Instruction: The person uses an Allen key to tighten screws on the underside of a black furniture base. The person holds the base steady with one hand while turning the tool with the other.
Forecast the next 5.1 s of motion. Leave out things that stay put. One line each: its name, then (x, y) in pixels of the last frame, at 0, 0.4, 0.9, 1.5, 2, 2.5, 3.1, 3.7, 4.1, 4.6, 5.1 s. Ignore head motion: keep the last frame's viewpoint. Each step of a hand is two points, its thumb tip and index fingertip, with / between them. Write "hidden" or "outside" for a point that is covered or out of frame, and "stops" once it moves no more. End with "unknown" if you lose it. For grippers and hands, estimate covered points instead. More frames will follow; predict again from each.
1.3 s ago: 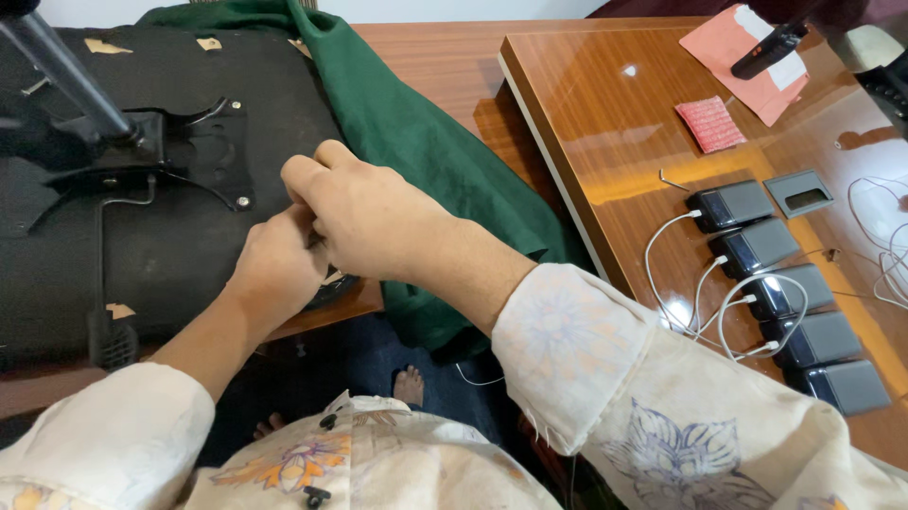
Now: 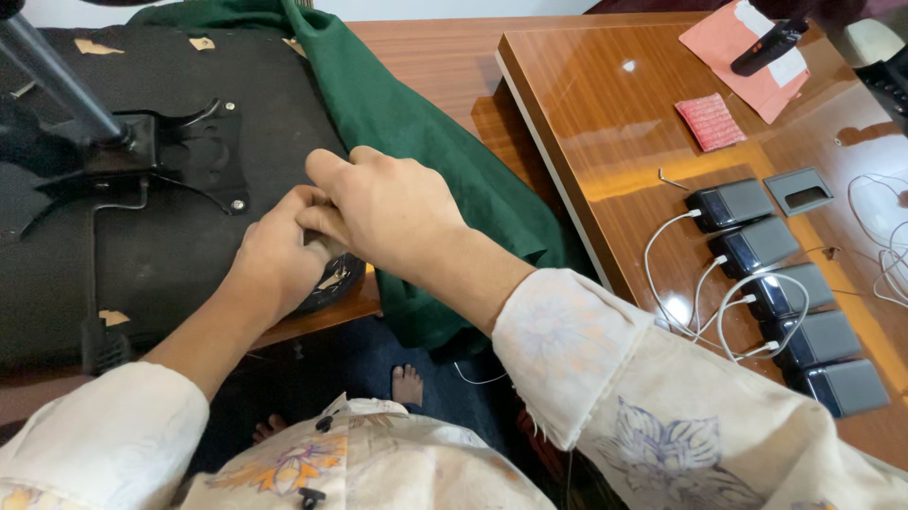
left hand: (343, 235)/(330, 206) (332, 235)/(336, 206) (321, 231)/(327, 211) (327, 235)/(327, 219) (329, 237)/(323, 227) (344, 238)/(331, 214) (339, 244)/(329, 224) (340, 239)/(333, 213) (336, 243)/(331, 231) (323, 228)/(329, 210) (321, 229)/(325, 203)
right hand: (308, 214)/(335, 189) (319, 228)/(325, 196) (320, 228)/(320, 194) (323, 241)/(311, 201) (310, 254)/(305, 196) (323, 242)/(335, 184) (316, 250)/(323, 198) (321, 229)/(326, 188) (295, 215)/(318, 187) (302, 213)/(316, 188) (296, 202)/(301, 180)

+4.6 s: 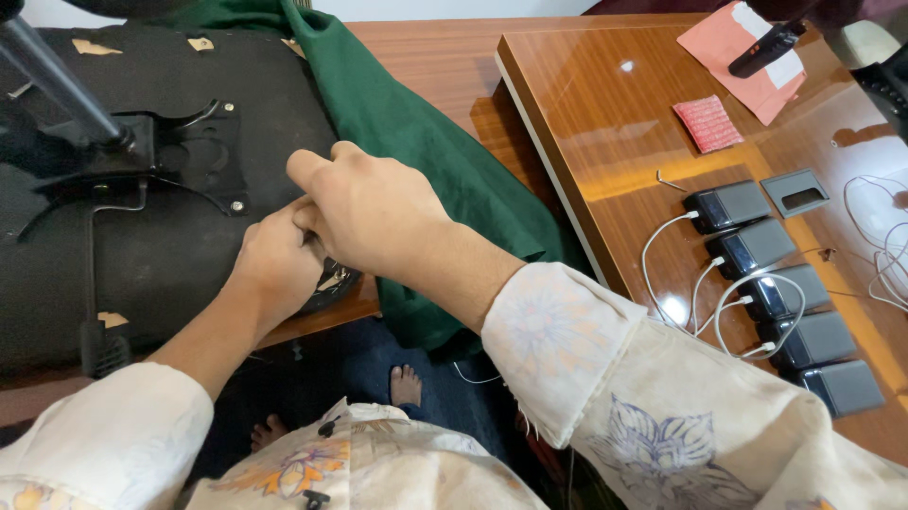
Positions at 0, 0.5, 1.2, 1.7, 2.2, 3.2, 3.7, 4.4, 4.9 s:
screwdriver with yellow-green handle: (308, 234) (303, 238) (330, 143) hidden hidden (321, 144) hidden hidden hidden
left hand: (326, 231)/(333, 213) (325, 231)/(329, 206) (336, 227)/(335, 202) (338, 234)/(332, 204) (336, 230)/(333, 195) (328, 225)/(333, 195) (315, 236)/(317, 226) (308, 262)/(316, 227) (321, 240)/(331, 219)
right hand: (306, 216)/(320, 192) (300, 206)/(305, 184) (309, 193)/(293, 165) (302, 197)/(284, 159) (312, 205)/(286, 163) (306, 211)/(292, 164) (280, 202)/(305, 166) (273, 255)/(250, 202) (293, 229)/(264, 185)

